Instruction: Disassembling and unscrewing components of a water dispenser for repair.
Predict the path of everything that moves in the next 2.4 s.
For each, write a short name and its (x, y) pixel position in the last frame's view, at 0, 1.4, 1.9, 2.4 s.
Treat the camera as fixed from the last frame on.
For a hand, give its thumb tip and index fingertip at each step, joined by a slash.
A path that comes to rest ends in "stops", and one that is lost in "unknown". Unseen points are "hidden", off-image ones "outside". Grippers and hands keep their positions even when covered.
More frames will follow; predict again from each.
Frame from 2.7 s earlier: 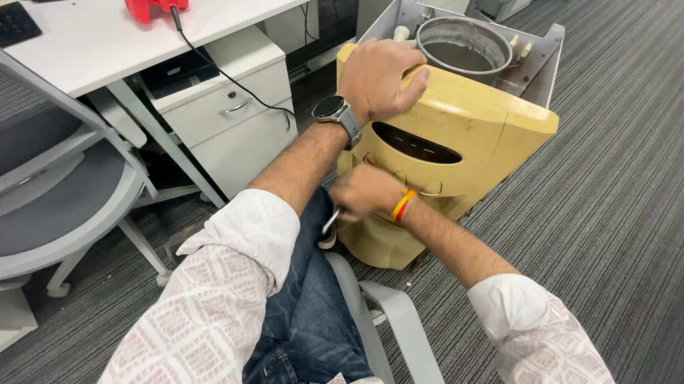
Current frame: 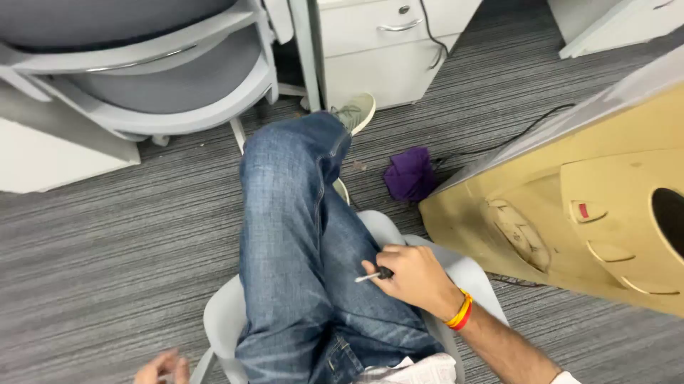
black-handled screwdriver: (378, 274) (373, 286) (461, 358) outside
left hand: (185, 358)/(174, 353) (261, 293)/(257, 279) (308, 319)/(304, 301) outside
right hand: (366, 268)/(389, 273) (362, 282)/(385, 281) (439, 343)/(458, 350) outside

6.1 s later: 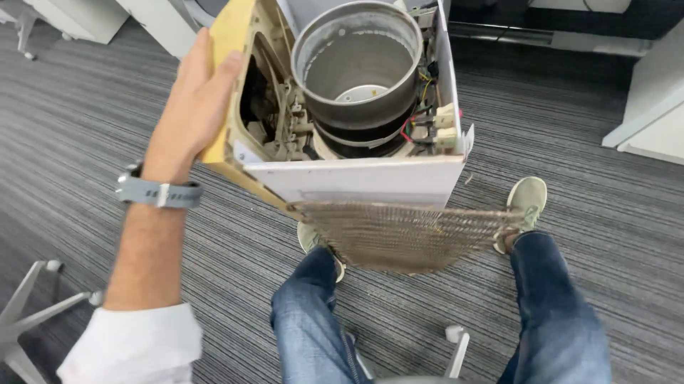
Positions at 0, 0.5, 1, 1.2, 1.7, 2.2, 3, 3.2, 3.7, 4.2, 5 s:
black-handled screwdriver: hidden hidden outside outside outside (288, 9) (283, 25) (287, 20) (286, 27) (290, 23) (289, 6)
yellow and white water dispenser: (347, 123) (335, 155) (355, 143) (353, 141) (339, 141) (348, 133) (361, 127) (358, 123) (355, 123) (353, 128) (349, 133)
left hand: (234, 59)/(206, 27) (251, 40)/(234, 67) (250, 17)/(225, 53) (263, 21)/(231, 53) (254, 21)/(218, 49) (255, 27)/(214, 53) (256, 33)/(226, 45) (258, 31)/(223, 57) (257, 29)/(224, 53) (264, 25)/(232, 52) (260, 19)/(229, 49)

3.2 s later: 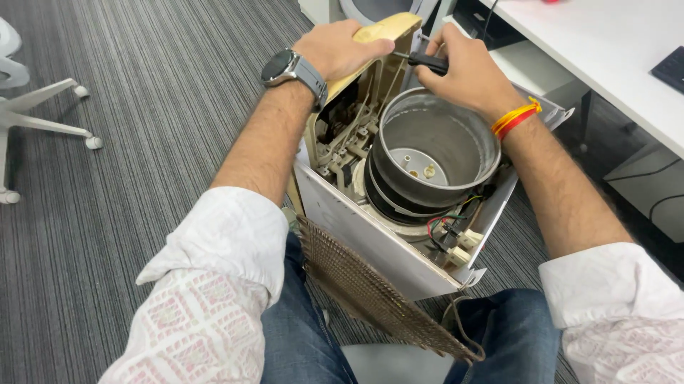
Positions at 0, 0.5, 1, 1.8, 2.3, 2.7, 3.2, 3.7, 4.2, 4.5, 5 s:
black-handled screwdriver: (420, 60) (418, 63) (423, 64) (431, 53) (432, 58) (434, 61) (427, 61) (427, 55) stops
left hand: (391, 46)/(358, 36) (391, 44)/(361, 34) (397, 47)/(366, 39) (399, 40)/(367, 35) (398, 43)/(368, 39) (406, 43)/(381, 36) (405, 47)/(376, 40) (396, 43)/(363, 37) (394, 40)/(364, 33) stops
right hand: (418, 68)/(435, 50) (415, 71)/(433, 63) (417, 70)/(435, 58) (424, 60)/(439, 54) (428, 69)/(441, 58) (433, 69)/(449, 56) (440, 55)/(447, 76) (420, 64)/(439, 51) (421, 63)/(434, 55) stops

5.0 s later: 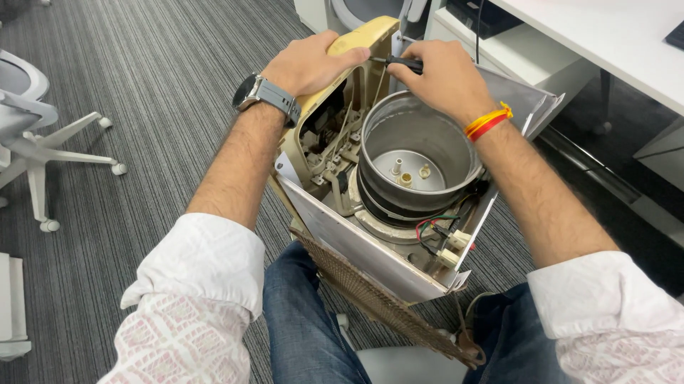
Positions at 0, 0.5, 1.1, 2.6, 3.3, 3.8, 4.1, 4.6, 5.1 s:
black-handled screwdriver: (398, 62) (400, 59) (435, 53) (431, 55) (415, 52) (420, 55) (417, 54) (419, 49) (415, 42)
yellow and white water dispenser: (398, 179) (400, 178) (392, 176) (401, 184) (414, 181) (412, 177) stops
left hand: (365, 54)/(338, 49) (368, 51)/(341, 46) (365, 59)/(343, 56) (367, 59)/(342, 60) (361, 60)/(340, 59) (357, 62)/(337, 60) stops
right hand: (391, 70)/(405, 64) (392, 67)/(407, 68) (434, 56)/(449, 52) (424, 68)/(441, 48) (413, 68)/(425, 36) (415, 62)/(432, 44) (418, 55)/(435, 62) (421, 51)/(438, 58) (409, 53)/(422, 39)

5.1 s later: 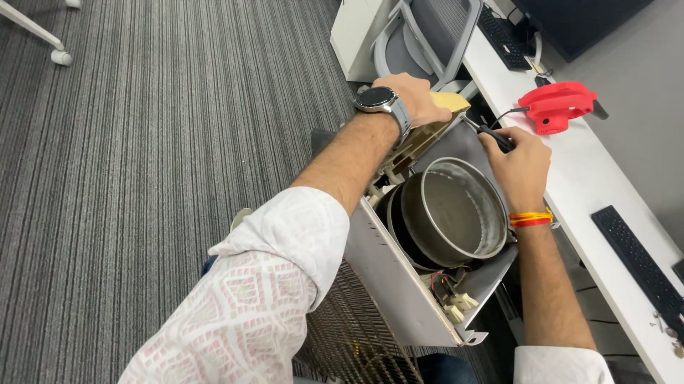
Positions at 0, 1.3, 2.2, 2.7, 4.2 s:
right hand: (481, 138)/(495, 134) (492, 139)/(501, 145) (482, 157)/(511, 147) (484, 148)/(493, 158) (489, 132)/(480, 147)

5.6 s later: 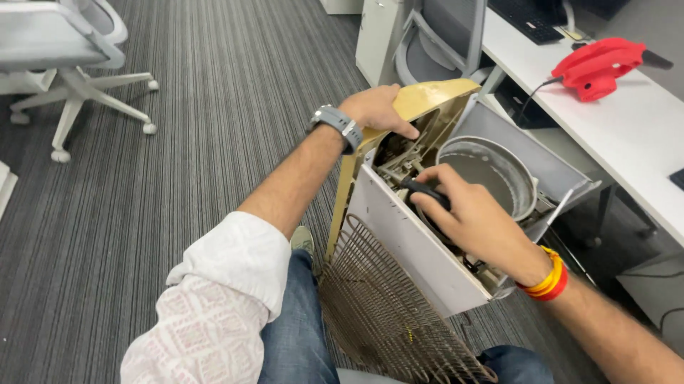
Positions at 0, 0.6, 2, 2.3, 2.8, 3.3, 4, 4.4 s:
black-handled screwdriver: (420, 189) (369, 146) (359, 149) (362, 149) (362, 149) (357, 152) (360, 145) (315, 113)
yellow and white water dispenser: (438, 213) (319, 195) (268, 168) (271, 166) (279, 165) (291, 165) (274, 148) (303, 171)
left hand: (413, 137)/(399, 101) (299, 164)/(300, 114) (274, 136)/(256, 110) (276, 135)/(260, 110) (284, 136)/(269, 111) (296, 137)/(281, 111) (272, 115)/(277, 79) (273, 88)/(298, 85)
right hand: (413, 203)/(418, 183) (366, 155)/(366, 143) (357, 155)/(361, 143) (361, 155)/(365, 143) (359, 155)/(364, 143) (356, 166)/(365, 148) (352, 158)/(365, 154) (292, 124)/(306, 124)

